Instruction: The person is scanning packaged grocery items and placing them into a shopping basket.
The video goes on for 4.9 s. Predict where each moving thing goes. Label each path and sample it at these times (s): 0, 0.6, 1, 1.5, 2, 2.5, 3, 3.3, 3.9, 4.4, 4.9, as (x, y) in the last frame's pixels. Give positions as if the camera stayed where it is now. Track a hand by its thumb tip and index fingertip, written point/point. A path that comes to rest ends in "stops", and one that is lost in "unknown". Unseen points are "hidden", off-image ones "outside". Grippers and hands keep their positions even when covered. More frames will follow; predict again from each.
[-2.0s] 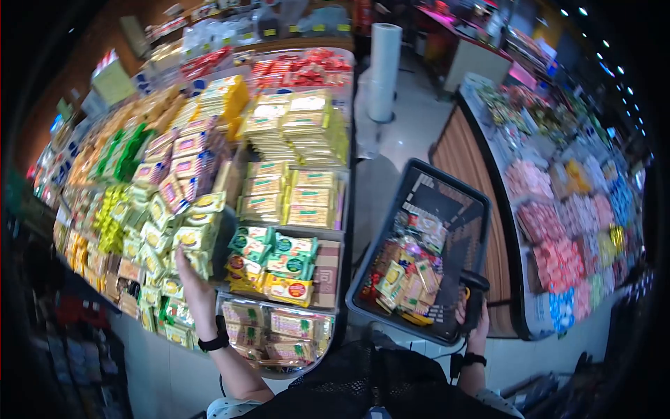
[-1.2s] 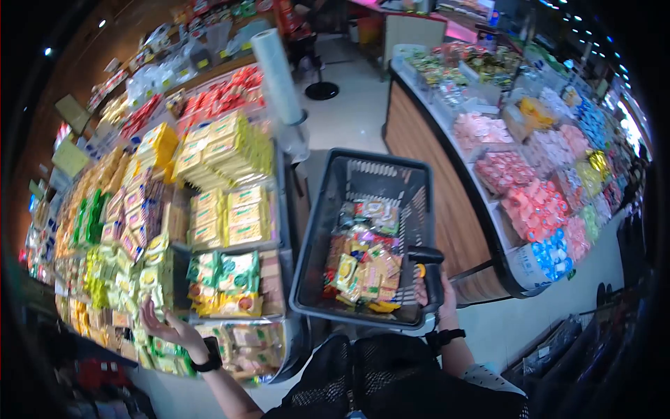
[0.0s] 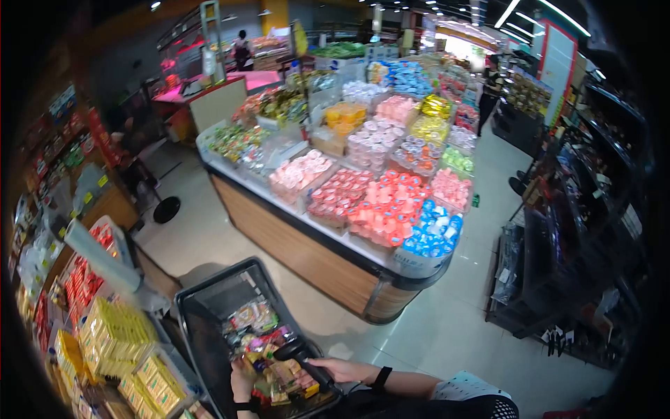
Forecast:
black handheld barcode scanner: (299, 358) (300, 358) (308, 350) (307, 346) (306, 347) (306, 351) (304, 353) (304, 354) (299, 371) (296, 379) (304, 363)
dark plastic shopping basket: (251, 340) (245, 355) (243, 360) (243, 364) (244, 359) (245, 357) (242, 350) (243, 352) (237, 362) (236, 368) (242, 358)
pale green lemon snack packet: hidden (251, 363) (246, 374) hidden outside hidden hidden hidden hidden hidden hidden
clear cracker packet with green and pink label: (284, 355) (284, 355) (284, 355) (284, 355) (284, 355) (284, 355) (284, 355) (281, 357) (264, 375) (263, 369) (203, 381)
left hand: (256, 370)/(239, 361) (246, 374)/(245, 365) (239, 386)/(237, 375) unknown
right hand: (310, 360)/(297, 372) (314, 364)/(304, 372) (323, 352)/(310, 361) (324, 343)/(308, 353) (323, 344)/(307, 355) (321, 348)/(304, 357) (317, 354)/(301, 360) (317, 355)/(301, 362) (316, 376)/(305, 378) (318, 387)/(306, 387) (324, 368)/(306, 371)

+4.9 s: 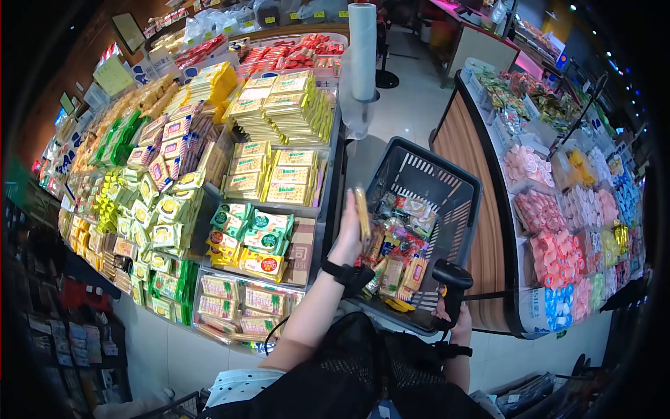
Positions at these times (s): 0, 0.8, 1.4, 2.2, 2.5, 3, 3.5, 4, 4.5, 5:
black handheld barcode scanner: (452, 285) (457, 281) (459, 280) (459, 283) (452, 287) (460, 283) (436, 285) (449, 278) (456, 279) (456, 281)
dark plastic shopping basket: (414, 233) (404, 238) (401, 244) (410, 232) (409, 232) (409, 232) (402, 235) (400, 244) (401, 238) (406, 234)
clear cracker packet with green and pink label: (362, 214) (311, 253) (247, 298) (257, 304) stops
clear cracker packet with green and pink label: (393, 275) (393, 275) (393, 275) (393, 275) (395, 261) (430, 245) (410, 258) (227, 301) (222, 294) (218, 288)
left hand: (348, 190)/(368, 202) (282, 250)/(302, 240) (257, 295)/(236, 306) (406, 269)/(397, 253) (393, 269)/(394, 245) (426, 227)/(448, 237) (408, 241)/(423, 246) (221, 297)/(208, 288) (237, 264)/(217, 254) (404, 263)/(398, 260)
right hand: (463, 303)/(442, 291) (469, 298)/(448, 288) (468, 294)/(450, 286) (468, 299)/(446, 290) (460, 300)/(441, 295) (464, 305)/(445, 294) (444, 310)/(431, 300) (459, 293)/(441, 289) stops

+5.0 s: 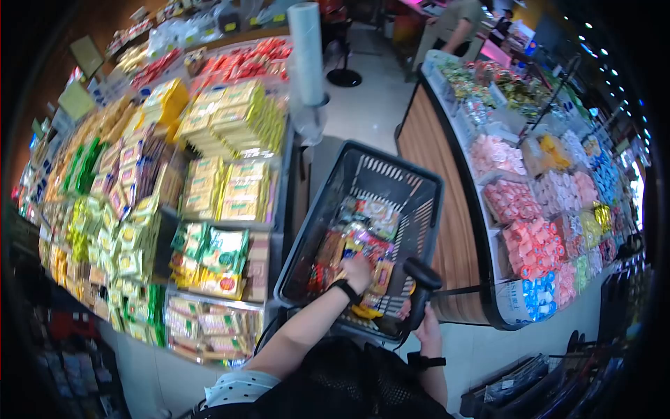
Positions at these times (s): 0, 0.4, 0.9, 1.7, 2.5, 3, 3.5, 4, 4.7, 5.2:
black handheld barcode scanner: (421, 285) (412, 288) (411, 285) (414, 285) (429, 276) (431, 278) (427, 225) (406, 181) (417, 176) (415, 175)
dark plastic shopping basket: (363, 241) (368, 236) (368, 237) (364, 241) (363, 239) (369, 232) (353, 195) (359, 154) (366, 150) (364, 152)
yellow-edged biscuit packet with green label: (354, 274) (346, 278) (350, 273) (371, 253) (239, 197) (240, 206) stops
yellow-edged biscuit packet with green label: hidden hidden hidden hidden (312, 279) (312, 279) (312, 279) (312, 279) (353, 212) (364, 186)
left hand: (366, 269)/(360, 267) (351, 284)/(352, 262) (357, 274)/(349, 257) (367, 266)/(367, 238) (250, 207)/(244, 188) (305, 246)/(301, 220) (324, 278)/(323, 251) (315, 214)/(319, 198) (352, 216)/(347, 206) (365, 177)/(361, 185)
right hand: (429, 300)/(411, 295) (419, 307)/(403, 300) (423, 302)/(400, 300) (422, 301)/(402, 300) (442, 287)/(419, 280) (444, 288)/(422, 280) (442, 232)/(421, 231) (421, 188)/(399, 193) (431, 181)/(409, 183) (427, 181)/(407, 182)

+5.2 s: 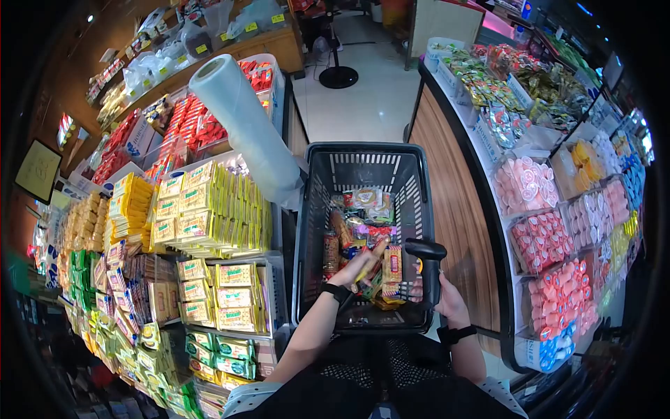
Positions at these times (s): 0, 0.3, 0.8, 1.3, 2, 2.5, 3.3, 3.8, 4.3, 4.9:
black handheld barcode scanner: (428, 262) (418, 269) (409, 278) (427, 264) (432, 261) (430, 261) (422, 260) (418, 272) (423, 262) (426, 257)
yellow-edged biscuit packet with green label: (370, 262) (368, 251) (378, 256) (227, 279) (237, 294) stops
cracker packet with pink label and blue striped ends: (393, 264) (393, 264) (393, 264) (393, 264) (393, 264) (393, 259) (374, 249) (368, 252) (265, 244) (134, 279)
left hand: (369, 254)/(368, 254) (357, 240)/(382, 249) (369, 246)/(384, 259) (245, 280)/(210, 280) (313, 264)/(291, 259) (404, 276)/(384, 252) (355, 246)/(385, 245) (348, 247)/(375, 244) (254, 266)/(256, 251) (144, 288)/(136, 279)
right hand: (443, 271)/(419, 270) (432, 281)/(414, 283) (422, 298)/(409, 289) (441, 277)/(421, 273) (449, 274)/(425, 270) (443, 274)/(422, 271) (435, 273)/(416, 272) (433, 290)/(418, 284) (438, 271)/(418, 271) (442, 266)/(424, 271)

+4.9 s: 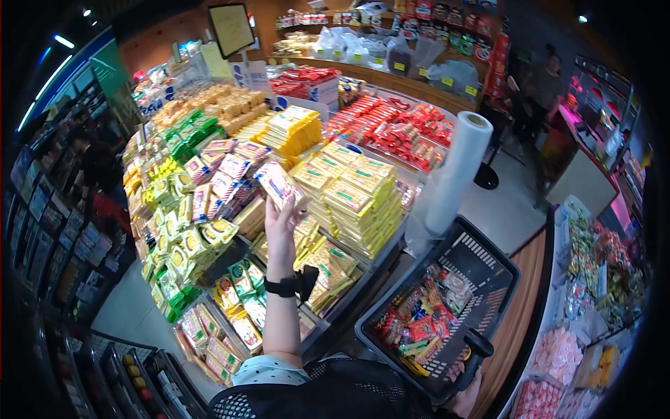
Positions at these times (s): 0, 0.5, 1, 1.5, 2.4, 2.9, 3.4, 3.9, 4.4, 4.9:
dark plastic shopping basket: (440, 307) (440, 310) (449, 306) (450, 304) (450, 303) (448, 303) (441, 305) (442, 304) (447, 308) (455, 310)
cracker packet with pink label and blue striped ends: (278, 184) (215, 182) (233, 171) (233, 171) (233, 171) (233, 171) (233, 171) hidden hidden hidden
cracker packet with pink label and blue striped ends: (429, 351) (429, 351) (429, 351) (427, 348) (456, 298) (457, 319) (326, 231) (220, 148) hidden hidden
left hand: (291, 199)/(283, 186) (227, 185)/(200, 180) (446, 320)/(441, 306) (434, 350)/(430, 338) (449, 298)/(461, 303) (456, 315)/(462, 326) (316, 226)/(314, 220) (227, 156)/(212, 152) (294, 145)/(285, 127) (425, 365)/(440, 353)

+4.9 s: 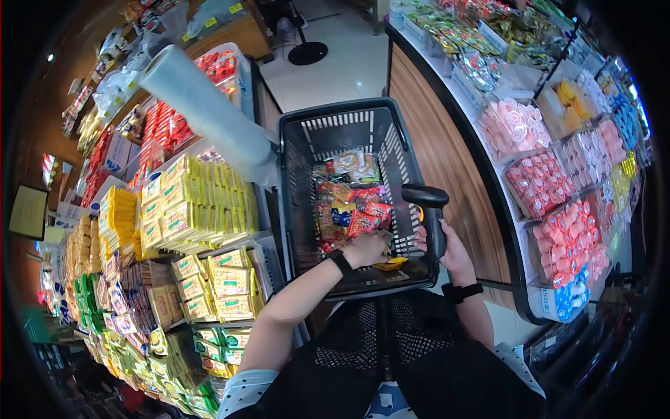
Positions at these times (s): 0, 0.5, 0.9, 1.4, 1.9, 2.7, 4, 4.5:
black handheld barcode scanner: (428, 208) (419, 211) (418, 212) (405, 226) (410, 231) (414, 224) stops
dark plastic shopping basket: (356, 197) (356, 191) (357, 191) (358, 197) (352, 209) (345, 217) (352, 202) (347, 206)
yellow snack packet with red circle: (394, 261) (393, 244) (360, 213) (351, 234) (321, 271) (248, 375) stops
yellow snack packet with red circle: (387, 267) (387, 267) (387, 267) (387, 267) (387, 267) (387, 267) (384, 218) (369, 212)
left hand: (389, 261)/(392, 236) (394, 248)/(389, 240) (358, 218)/(351, 214) (328, 224)/(329, 225) (289, 269)/(294, 260) (260, 390)/(244, 381) (375, 213)/(377, 216) (366, 208)/(360, 206)
right hand: (442, 222)/(424, 223) (435, 222)/(416, 228) (432, 223)/(415, 228) (426, 236)/(412, 244) (436, 237)/(419, 250) (437, 222)/(413, 239) (436, 221)/(413, 235) (431, 219)/(408, 232)

